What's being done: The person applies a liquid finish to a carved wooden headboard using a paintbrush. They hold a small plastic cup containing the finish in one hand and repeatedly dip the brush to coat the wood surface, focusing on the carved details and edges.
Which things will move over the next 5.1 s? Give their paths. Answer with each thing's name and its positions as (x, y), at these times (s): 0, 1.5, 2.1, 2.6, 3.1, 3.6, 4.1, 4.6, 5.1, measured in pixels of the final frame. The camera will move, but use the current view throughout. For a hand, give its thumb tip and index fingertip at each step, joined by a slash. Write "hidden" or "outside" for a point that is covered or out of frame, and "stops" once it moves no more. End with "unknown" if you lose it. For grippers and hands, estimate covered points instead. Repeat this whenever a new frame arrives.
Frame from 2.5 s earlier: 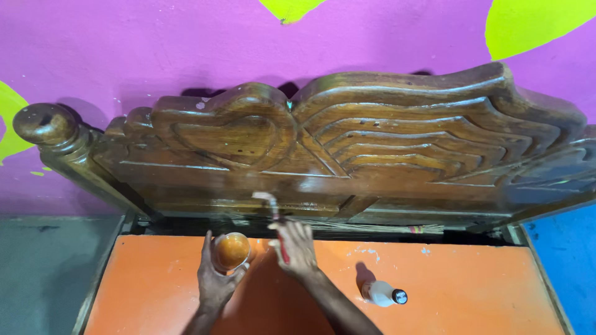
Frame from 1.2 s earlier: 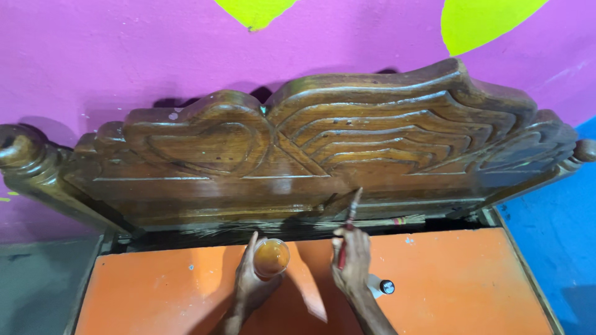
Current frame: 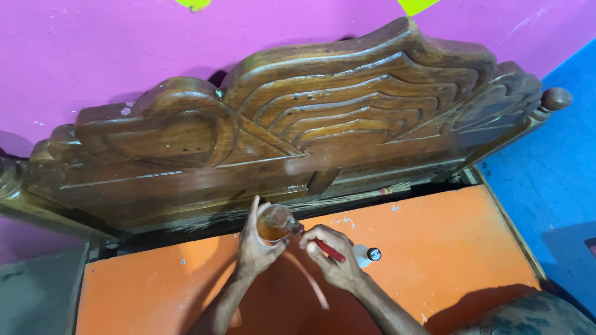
clear plastic cup of finish: (275, 224) (307, 205) (325, 207) (352, 202) (361, 203) (370, 202) (373, 194) (384, 199) (383, 202)
red-handled paintbrush: (310, 239) (332, 216) (352, 220) (377, 216) (385, 218) (394, 217) (406, 201) (411, 203) (413, 202)
small white bottle with black cap: (365, 256) (365, 256) (381, 273) (457, 306) (465, 302) stops
left hand: (285, 242)/(256, 196) (318, 222)/(296, 180) (335, 225)/(315, 181) (361, 222)/(343, 177) (368, 223)/(354, 178) (377, 222)/(362, 177) (383, 212)/(364, 170) (393, 216)/(375, 175) (390, 220)/(374, 178)
right hand: (306, 245)/(306, 244) (375, 273)/(378, 240) (396, 280)/(397, 263) (472, 312)/(473, 296) (472, 302)/(483, 268) (388, 235)/(397, 206) (400, 206)/(395, 197) (405, 208)/(401, 203) (410, 207)/(405, 200)

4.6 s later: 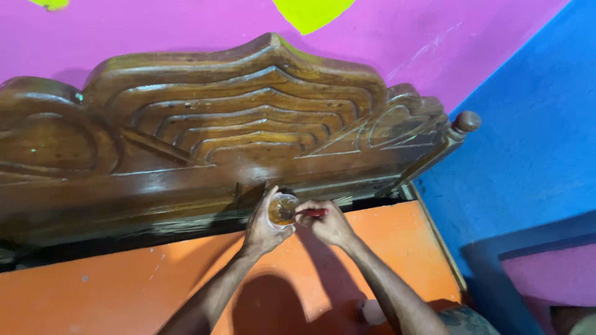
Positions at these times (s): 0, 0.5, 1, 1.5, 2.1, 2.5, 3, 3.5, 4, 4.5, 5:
clear plastic cup of finish: (283, 210) (286, 214) (287, 211) (283, 209) (282, 211) (279, 209) (272, 214) (265, 216) (255, 223) (255, 230) (250, 232)
red-handled paintbrush: (305, 213) (309, 212) (309, 212) (315, 225) (324, 215) (320, 210) (303, 232) (301, 222) (291, 207) (286, 212) (287, 214)
left hand: (293, 228)/(274, 187) (293, 232)/(276, 190) (296, 228)/(277, 187) (292, 227)/(272, 187) (290, 227)/(270, 188) (288, 226)/(266, 187) (282, 232)/(259, 192) (275, 233)/(252, 194) (268, 238)/(240, 201) (264, 247)/(240, 209) (260, 249)/(236, 211)
right hand: (300, 219)/(297, 214) (305, 217)/(301, 210) (305, 216)/(301, 210) (315, 235)/(308, 227) (321, 223)/(318, 217) (322, 212)/(317, 208) (299, 239)/(296, 233) (293, 227)/(293, 222) (287, 212)/(289, 206) (282, 215)/(282, 209) (283, 219)/(283, 213)

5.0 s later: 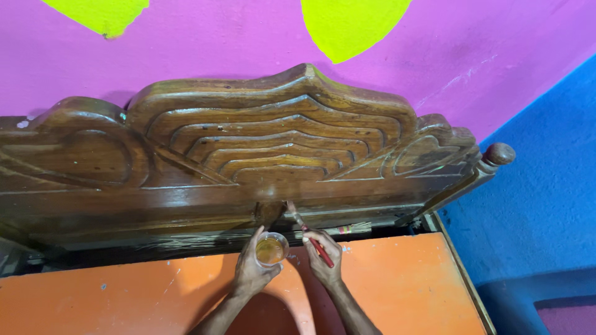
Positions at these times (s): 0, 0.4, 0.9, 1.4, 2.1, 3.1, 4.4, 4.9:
clear plastic cup of finish: (271, 249) (267, 249) (265, 251) (264, 252) (267, 254) (268, 256) (283, 243) (295, 234)
red-handled paintbrush: (309, 235) (300, 232) (292, 233) (287, 234) (305, 231) (303, 238) (339, 234) (338, 230)
left hand: (279, 268)/(259, 227) (277, 267)/(255, 227) (274, 269)/(253, 228) (275, 269)/(252, 229) (276, 272)/(256, 232) (277, 273)/(257, 233) (292, 262)/(272, 222) (303, 253)/(285, 211)
right hand: (305, 240)/(306, 234) (301, 238)/(300, 232) (292, 239)/(290, 233) (287, 241)/(285, 233) (304, 236)/(304, 232) (300, 241)/(300, 237) (334, 239)/(335, 233) (337, 235)/(335, 229)

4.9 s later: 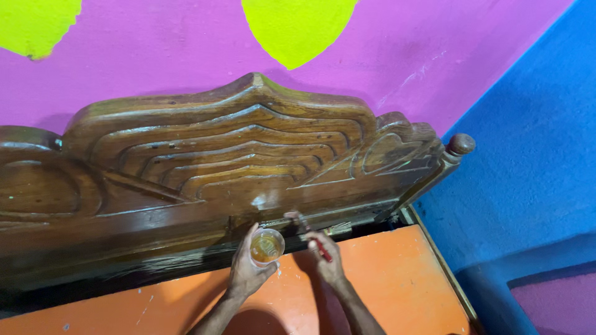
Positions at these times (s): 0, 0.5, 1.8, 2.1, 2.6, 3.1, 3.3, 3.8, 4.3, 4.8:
clear plastic cup of finish: (266, 247) (270, 249) (270, 250) (272, 251) (273, 248) (290, 242) (302, 238) (320, 237) (331, 231) (336, 233)
red-handled paintbrush: (311, 236) (319, 235) (317, 235) (343, 232) (304, 241) (364, 222) (342, 227) (372, 222) (354, 226) (379, 224)
left hand: (276, 265)/(254, 224) (279, 267)/(258, 226) (282, 266)/(258, 227) (284, 267)/(261, 229) (284, 264)/(261, 227) (296, 259)/(280, 219) (307, 255)/(296, 213) (323, 255)/(318, 212) (333, 251)/(331, 207) (335, 252)/(336, 208)
right hand: (310, 242)/(308, 236) (315, 238)/(311, 235) (314, 239)/(312, 234) (337, 235)/(334, 232) (305, 247)/(301, 245) (360, 223)/(356, 219) (341, 229)/(334, 228) (372, 221)/(368, 218) (358, 220)/(351, 221) (384, 228)/(375, 219)

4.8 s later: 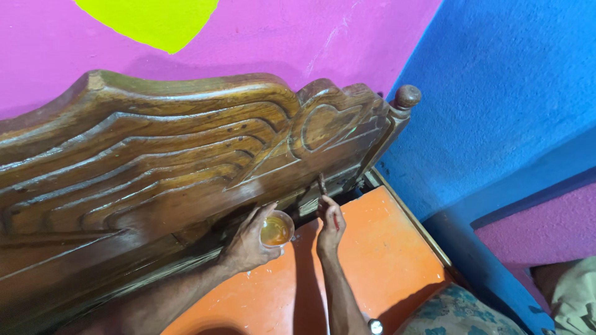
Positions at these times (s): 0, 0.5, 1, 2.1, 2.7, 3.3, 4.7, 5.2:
clear plastic cup of finish: (276, 230) (264, 232) (252, 226) (249, 237) (243, 246) (227, 259) (196, 276) (190, 279)
red-handled paintbrush: (328, 202) (295, 209) (312, 201) (291, 211) (326, 197) (259, 231) (274, 227) (218, 249)
left hand: (279, 250)/(271, 202) (271, 250)/(256, 207) (264, 241)/(235, 204) (264, 251)/(229, 217) (260, 261)/(224, 226) (245, 273)/(206, 240) (214, 287)/(170, 260) (210, 290)/(164, 263)
right hand: (333, 206)/(323, 198) (309, 215)/(299, 211) (319, 210)/(313, 200) (304, 216)/(293, 209) (339, 212)/(329, 197) (276, 232)/(262, 230) (285, 235)/(274, 224) (228, 247)/(215, 248)

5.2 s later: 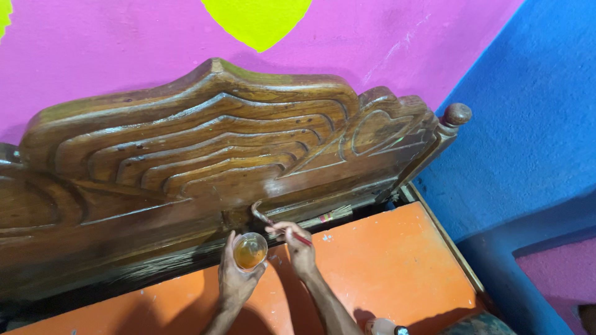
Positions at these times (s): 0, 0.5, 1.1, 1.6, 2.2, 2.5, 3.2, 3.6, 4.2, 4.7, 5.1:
clear plastic cup of finish: (250, 251) (264, 244) (267, 247) (268, 247) (274, 236) (285, 229) (295, 241) (297, 243) (304, 233) (310, 233) (309, 232)
red-handled paintbrush: (278, 229) (333, 220) (308, 220) (329, 209) (319, 224) (333, 229) (320, 262) (321, 265) (324, 256) (330, 245) (331, 236)
left hand: (264, 265)/(231, 232) (278, 260)/(244, 224) (282, 263)/(248, 226) (282, 262)/(248, 225) (289, 253)/(255, 213) (298, 247)/(264, 204) (309, 260)/(274, 211) (315, 262)/(276, 213) (320, 252)/(283, 207) (323, 249)/(293, 206) (324, 245)/(294, 204)
right hand: (288, 228)/(275, 228) (343, 230)/(334, 218) (325, 227)/(312, 221) (345, 222)/(333, 213) (338, 230)/(321, 224) (349, 231)/(332, 228) (307, 269)/(304, 259) (313, 271)/(306, 265) (316, 261)/(310, 254) (326, 252)/(319, 250) (329, 241)/(319, 240)

